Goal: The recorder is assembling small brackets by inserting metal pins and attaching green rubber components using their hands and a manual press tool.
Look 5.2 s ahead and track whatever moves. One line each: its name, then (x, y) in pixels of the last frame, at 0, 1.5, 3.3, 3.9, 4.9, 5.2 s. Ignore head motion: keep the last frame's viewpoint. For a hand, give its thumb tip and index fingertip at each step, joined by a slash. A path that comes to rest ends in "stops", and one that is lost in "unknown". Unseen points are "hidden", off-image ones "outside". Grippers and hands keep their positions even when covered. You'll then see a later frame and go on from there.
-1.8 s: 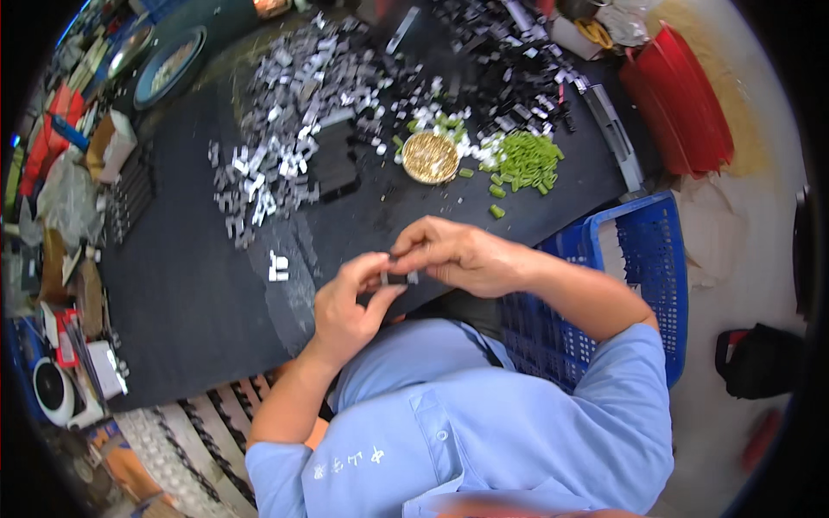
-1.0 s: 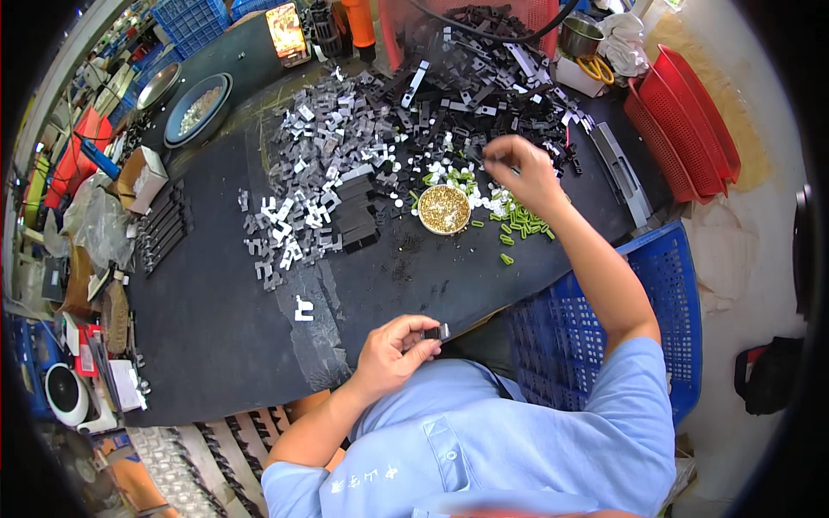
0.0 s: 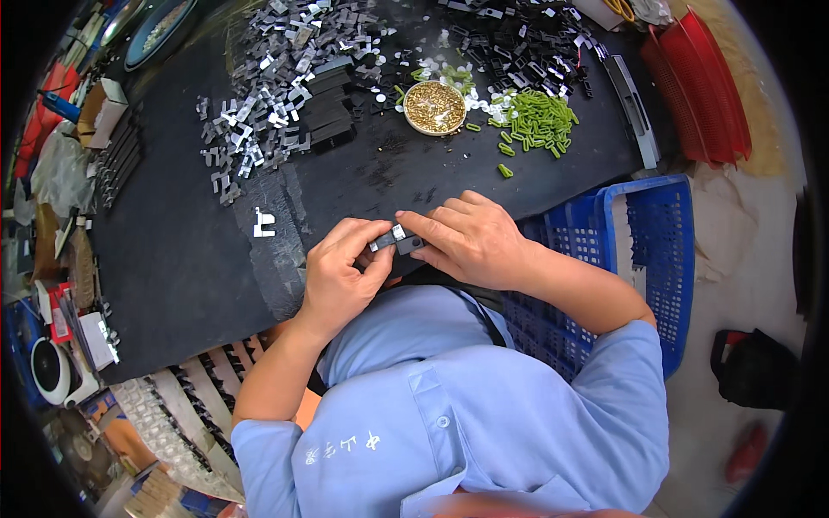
small grey metal bracket: (386, 240) (402, 259) (422, 233) (416, 247) (435, 268) (466, 235)
flat metal bar with hole: (417, 242) (433, 257) (434, 223) (425, 242) (492, 269) (515, 246)
left hand: (389, 248)/(391, 223) (401, 263)/(406, 247) (412, 246)/(412, 227) (405, 256)/(409, 236) (439, 273)/(444, 260) (468, 248)/(473, 229)
right hand: (423, 255)/(410, 222) (427, 278)/(425, 247) (443, 238)/(442, 219) (431, 266)/(441, 247) (491, 187)/(479, 173) (503, 186)/(484, 167)

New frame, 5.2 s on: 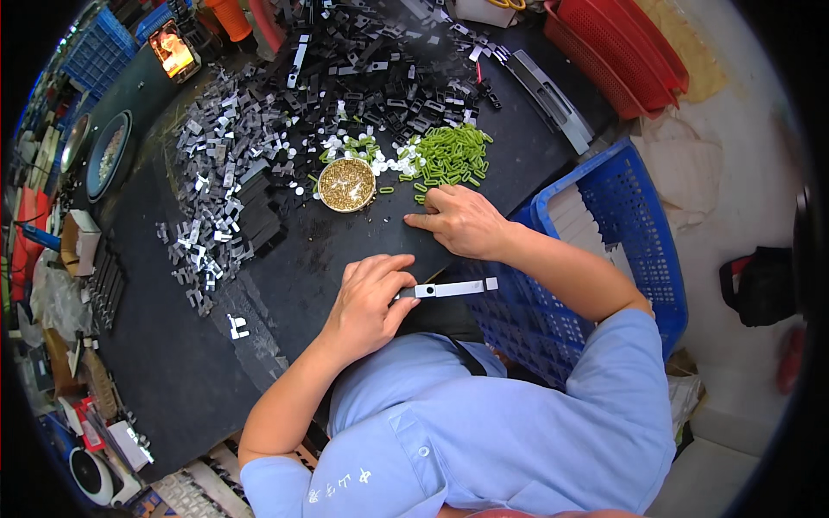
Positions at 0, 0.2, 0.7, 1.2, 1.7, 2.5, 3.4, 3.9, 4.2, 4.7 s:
small grey metal bracket: (405, 293) (407, 282) (384, 307) (360, 332) (338, 355) (299, 324) (296, 334) (284, 358) (292, 355) (291, 357)
flat metal bar with hole: (455, 287) (455, 277) (451, 279) (432, 268) (387, 332) (344, 290) (346, 295) (315, 339) stops
small black plastic end piece: hidden hidden hidden hidden (402, 244) (388, 258) (390, 262) hidden hidden hidden
long grey slotted latch housing: (551, 100) (551, 100) (551, 100) (551, 100) (551, 100) (551, 100) (450, 176) (388, 290) stops
left hand: (411, 303)/(409, 286) (414, 292)/(411, 276) (416, 290)/(413, 273) (418, 277)/(413, 263) (348, 362)/(342, 351) (310, 327)/(299, 314) (309, 333)/(298, 324) (293, 361)/(284, 351) (304, 354)/(293, 346) (302, 356)/(293, 346)
right hand: (434, 231)/(410, 221) (434, 218)/(419, 208) (392, 127)/(397, 113) (445, 244)/(444, 228) (416, 250)/(408, 243) (398, 270)/(365, 235) (483, 166)/(483, 160) (404, 270)/(409, 263) (393, 161)/(395, 155) (406, 231)/(400, 223)

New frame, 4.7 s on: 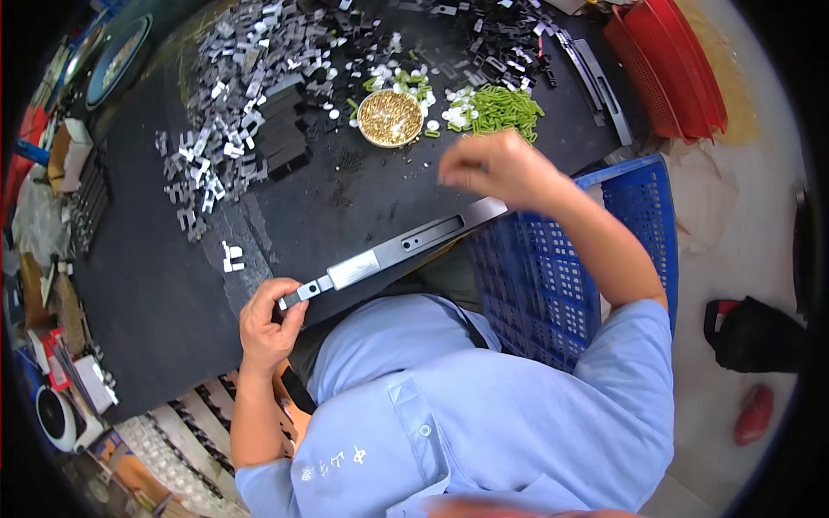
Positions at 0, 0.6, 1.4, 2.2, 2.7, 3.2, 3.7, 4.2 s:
long grey slotted latch housing: (414, 242) (398, 250) (345, 279) (383, 167) (357, 133) (343, 264) (428, 180) (466, 182)
black rectangular cover plate: hidden hidden hidden (297, 164) (315, 190) (336, 219) (361, 252) (370, 258)
left hand: (302, 299)/(295, 287) (302, 298)/(295, 286) (289, 300)/(281, 277) (316, 191)/(296, 161) (305, 174)/(301, 169) (364, 281)/(362, 259) (373, 274)/(364, 233) (375, 274)/(364, 235)
right hand: (449, 182)/(445, 173) (435, 243)/(423, 243) (434, 277)/(384, 273) (443, 224)/(439, 206) (373, 199)/(375, 172) (377, 264)/(367, 250) (375, 257)/(374, 246) (387, 260)/(379, 256)

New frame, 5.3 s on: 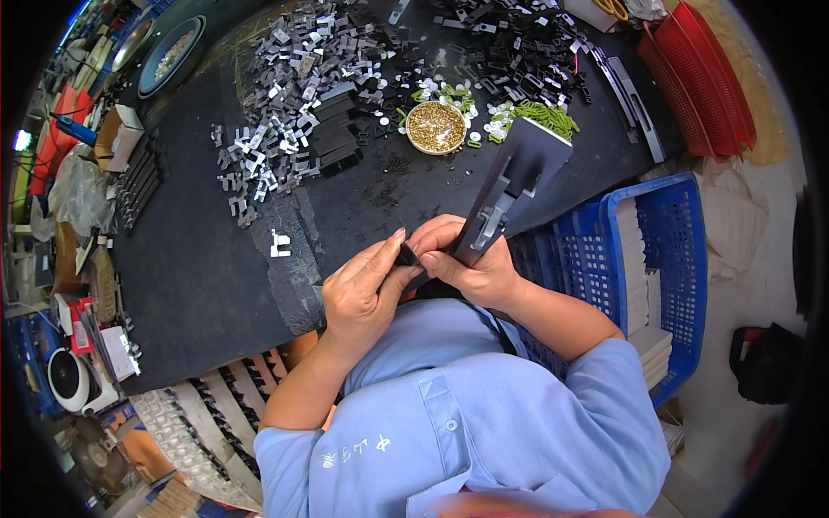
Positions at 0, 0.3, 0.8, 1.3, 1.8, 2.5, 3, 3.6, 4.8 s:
long grey slotted latch housing: (508, 192) (454, 203) (494, 187) (439, 228) (422, 271) (423, 272) (416, 270) (165, 217) (145, 213)
black rectangular cover plate: (407, 255) (421, 261) (411, 261) (410, 261) (342, 298) (385, 285) (387, 280) hidden hidden
white backing paper: hidden hidden hidden hidden (452, 293) (447, 280) (450, 281) (429, 278) hidden
left hand: (412, 267)/(403, 229) (412, 270)/(413, 233) (410, 272)/(408, 237) (406, 275)/(407, 240) (342, 315)/(332, 286) (375, 300)/(375, 286) (384, 316)/(378, 283) (158, 244)/(149, 239) (237, 20)/outside
right hand: (422, 260)/(416, 253) (422, 258)/(417, 246) (427, 266)/(420, 261) (430, 265)/(428, 254) (471, 278)/(450, 245) (468, 271)/(438, 242) (465, 274)/(441, 238) (441, 256)/(419, 259) (447, 207)/(428, 204)

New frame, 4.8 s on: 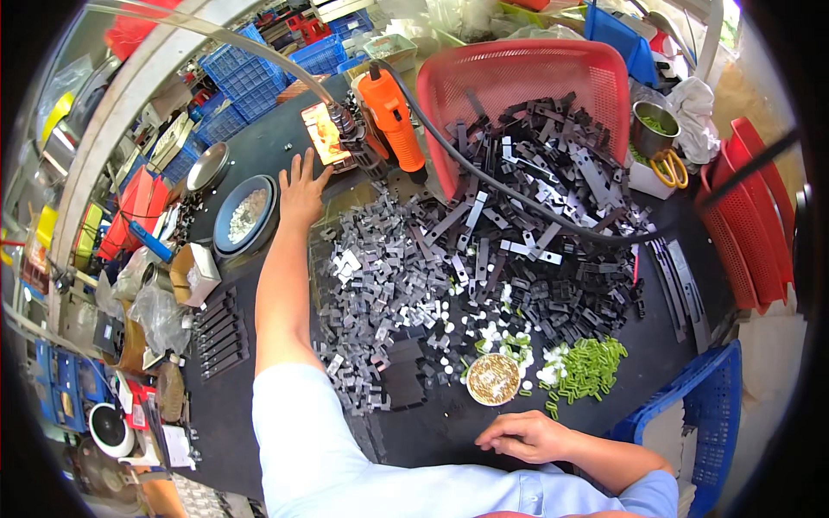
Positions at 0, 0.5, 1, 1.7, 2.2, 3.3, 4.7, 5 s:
flat metal bar with hole: hidden hidden hidden hidden hidden (601, 233) (557, 257) (557, 257)
left hand: (308, 195)/(329, 168) (305, 170)/(329, 148) (283, 206)/(302, 174) (357, 421)/(367, 393) (431, 367)/(446, 344) (467, 286)/(488, 268) (502, 388)/(501, 344) (500, 385)/(496, 345)
right hand: (491, 447)/(477, 442) (504, 417)/(491, 415) (514, 416)/(502, 409) (532, 357)/(520, 349) (499, 300)/(490, 291) (545, 273)/(538, 260) (498, 323)/(481, 310) (485, 323)/(471, 315)

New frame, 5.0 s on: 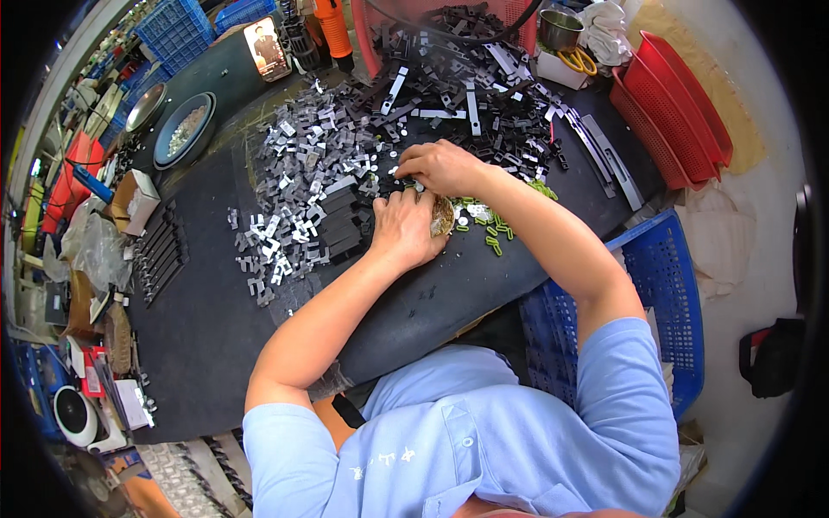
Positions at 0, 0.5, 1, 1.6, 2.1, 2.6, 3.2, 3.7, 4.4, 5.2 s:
small grey metal bracket: hidden hidden hidden (395, 345) (426, 337) (411, 358) (403, 361) (406, 334) (417, 348) (437, 341)
left hand: (439, 239)/(428, 197) (443, 242)/(431, 197) (366, 200)/(365, 161) (401, 354)/(400, 335) (422, 346)/(422, 331) (416, 368)/(410, 341) (407, 368)/(402, 353) (408, 341)/(403, 329) (420, 357)/(413, 344) (437, 349)/(433, 337)
right hand: (415, 178)/(401, 174) (382, 194)/(377, 188) (382, 174)/(387, 169) (463, 194)/(458, 184) (467, 310)/(454, 302) (455, 327)/(453, 320) (478, 345)/(466, 312) (453, 314)/(436, 296) (456, 292)/(445, 281) (466, 293)/(466, 289)

